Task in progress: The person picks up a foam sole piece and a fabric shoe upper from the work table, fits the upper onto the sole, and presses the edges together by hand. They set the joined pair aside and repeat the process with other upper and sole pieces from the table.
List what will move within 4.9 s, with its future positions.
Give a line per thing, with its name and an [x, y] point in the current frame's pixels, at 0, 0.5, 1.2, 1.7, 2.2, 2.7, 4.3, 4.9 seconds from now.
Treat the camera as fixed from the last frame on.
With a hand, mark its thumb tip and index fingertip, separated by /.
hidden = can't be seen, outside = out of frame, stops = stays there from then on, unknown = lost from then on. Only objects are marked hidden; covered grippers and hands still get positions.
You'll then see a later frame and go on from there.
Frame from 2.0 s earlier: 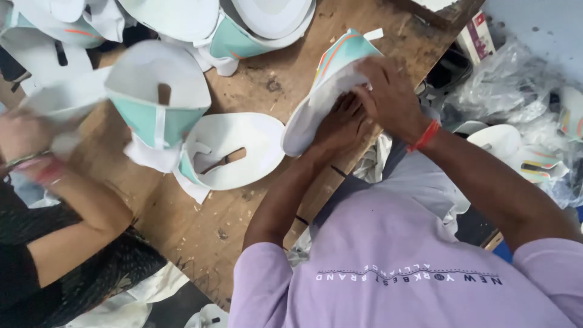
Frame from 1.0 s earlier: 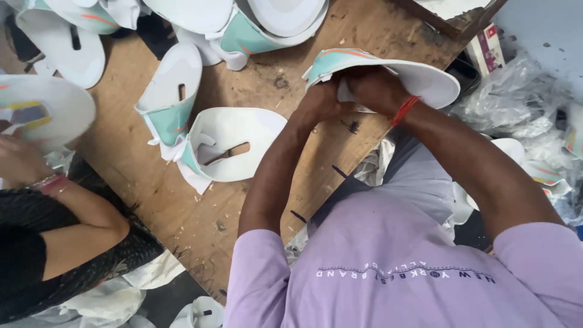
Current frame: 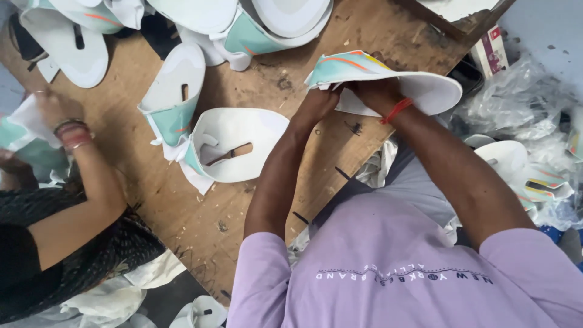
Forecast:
mint and white shoe upper: [378, 80] [381, 83] [385, 87] [389, 83] [366, 74] [407, 79] hidden hidden
left hand: [340, 86]/[347, 78] [335, 102]/[343, 82] [365, 130]/[350, 88] [362, 162]/[361, 113] [369, 118]/[358, 89] [362, 128]/[341, 90] outside outside
right hand: [347, 76]/[348, 64] [354, 74]/[354, 64] [369, 112]/[351, 101] [361, 79]/[348, 70] [306, 132]/[313, 95] [404, 111]/[414, 81] [381, 122]/[371, 116] [368, 133]/[362, 122]

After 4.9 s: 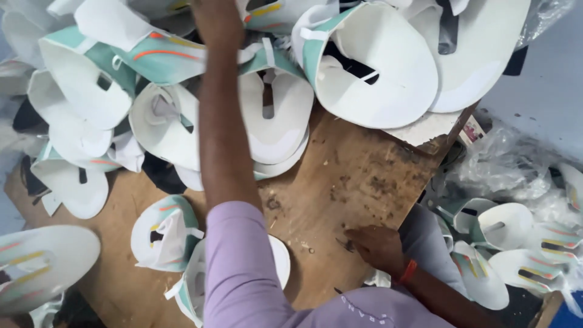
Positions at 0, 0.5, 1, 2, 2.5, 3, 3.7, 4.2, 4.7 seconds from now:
mint and white shoe upper: hidden [213, 92] [352, 233] [322, 235] [331, 241] [338, 238] [356, 243] [297, 216] [343, 188]
left hand: [229, 2]/[224, 4] [246, 138]/[235, 115] [298, 276]/[271, 251] [331, 284]/[329, 274] [347, 293]/[346, 279] [352, 282]/[352, 270] [359, 280]/[353, 248] [322, 246]/[325, 231] [359, 228]/[340, 200]
right hand: [355, 241]/[347, 232] [346, 237]/[351, 196] [376, 257]/[373, 237] [457, 240]/[457, 237] [413, 241]/[415, 230] [381, 301]/[376, 250] [381, 277]/[381, 241] [412, 255]/[412, 244] [348, 209]/[344, 195]

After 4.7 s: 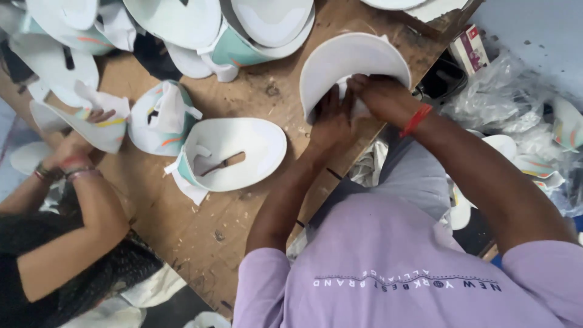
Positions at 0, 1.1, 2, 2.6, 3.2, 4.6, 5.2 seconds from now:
mint and white shoe upper: [355, 71] [373, 50] [377, 72] [372, 44] [376, 36] [376, 71] [349, 69]
left hand: [365, 116]/[349, 85] [360, 103]/[353, 79] [362, 110]/[355, 87] [383, 111]/[357, 91] [365, 96]/[360, 77] [363, 91]/[361, 81] [331, 98]/[334, 89]
right hand: [358, 93]/[355, 79] [371, 75]/[367, 66] [367, 91]/[369, 77] [359, 71]/[352, 60] [355, 72]/[367, 60] [367, 91]/[363, 76] [357, 101]/[353, 69]

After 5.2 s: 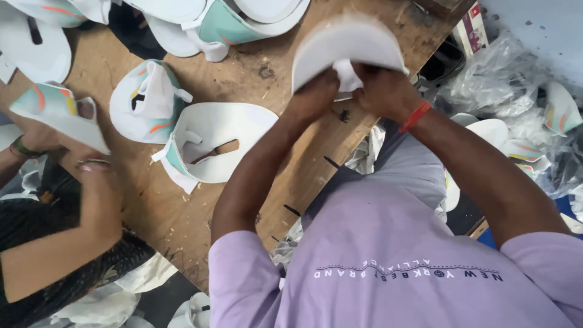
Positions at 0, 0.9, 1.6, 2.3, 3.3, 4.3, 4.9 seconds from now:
mint and white shoe upper: [349, 55] [349, 57] [368, 78] [371, 64] [304, 77] [319, 72] [323, 80]
left hand: [329, 85]/[332, 75] [342, 73]/[342, 62] [346, 66]/[358, 54] [364, 87]/[364, 65] [320, 82]/[324, 56] [335, 72]/[335, 59] [330, 84]/[335, 62]
right hand: [357, 89]/[354, 55] [360, 89]/[350, 68] [367, 81]/[355, 57] [380, 72]/[369, 57] [337, 90]/[324, 62] [353, 76]/[344, 62] [341, 109]/[340, 82]

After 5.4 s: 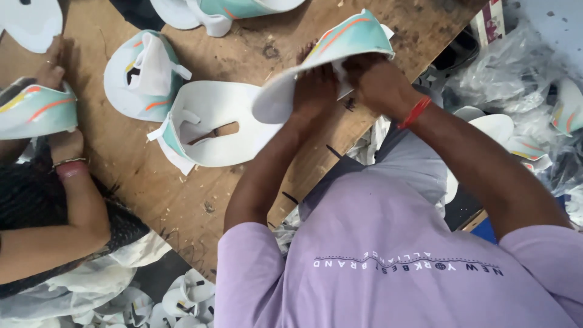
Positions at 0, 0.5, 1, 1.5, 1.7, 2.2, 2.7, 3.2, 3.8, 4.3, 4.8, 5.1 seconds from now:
mint and white shoe upper: [323, 62] [337, 67] [380, 57] [388, 55] [390, 62] [394, 58] [401, 49] [405, 46] [406, 66] [400, 71] [392, 69] [397, 51]
left hand: [335, 80]/[329, 51] [359, 104]/[359, 77] [360, 71]/[343, 33] [352, 83]/[350, 41] [335, 68]/[348, 44] [340, 66]/[344, 53] [343, 63]/[349, 47] [343, 71]/[352, 45] [357, 78]/[363, 67] [371, 117]/[364, 71] [375, 143]/[375, 104] [390, 124]/[379, 81]
right hand: [349, 90]/[343, 68] [365, 89]/[367, 70] [363, 127]/[357, 126] [361, 70]/[357, 58] [358, 64]/[349, 42] [342, 69]/[349, 36] [346, 55]/[353, 30] [354, 53]/[359, 33] [382, 62]/[376, 47] [387, 110]/[363, 97] [343, 102]/[338, 81] [325, 96]/[326, 72]

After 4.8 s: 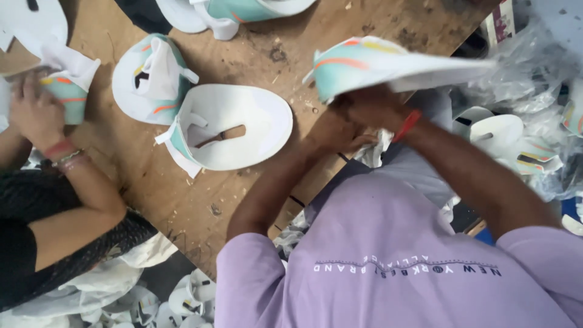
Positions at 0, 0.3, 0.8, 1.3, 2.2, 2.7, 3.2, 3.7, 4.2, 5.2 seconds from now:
mint and white shoe upper: [387, 67] [388, 48] [399, 52] [421, 58] [419, 48] [488, 88] [550, 124] [508, 128] stops
mint and white shoe upper: hidden hidden hidden hidden hidden hidden hidden outside outside [316, 46]
left hand: [374, 142]/[374, 103] [390, 123]/[377, 80] [403, 153]/[405, 149] [456, 188]/[485, 172] [455, 152]/[474, 123] [426, 181]/[443, 169] outside outside outside [293, 93]/[266, 84]
right hand: [341, 102]/[337, 81] [322, 96]/[324, 73] [491, 58]/[469, 83] [541, 77]/[492, 98] [582, 72]/[537, 68] unknown

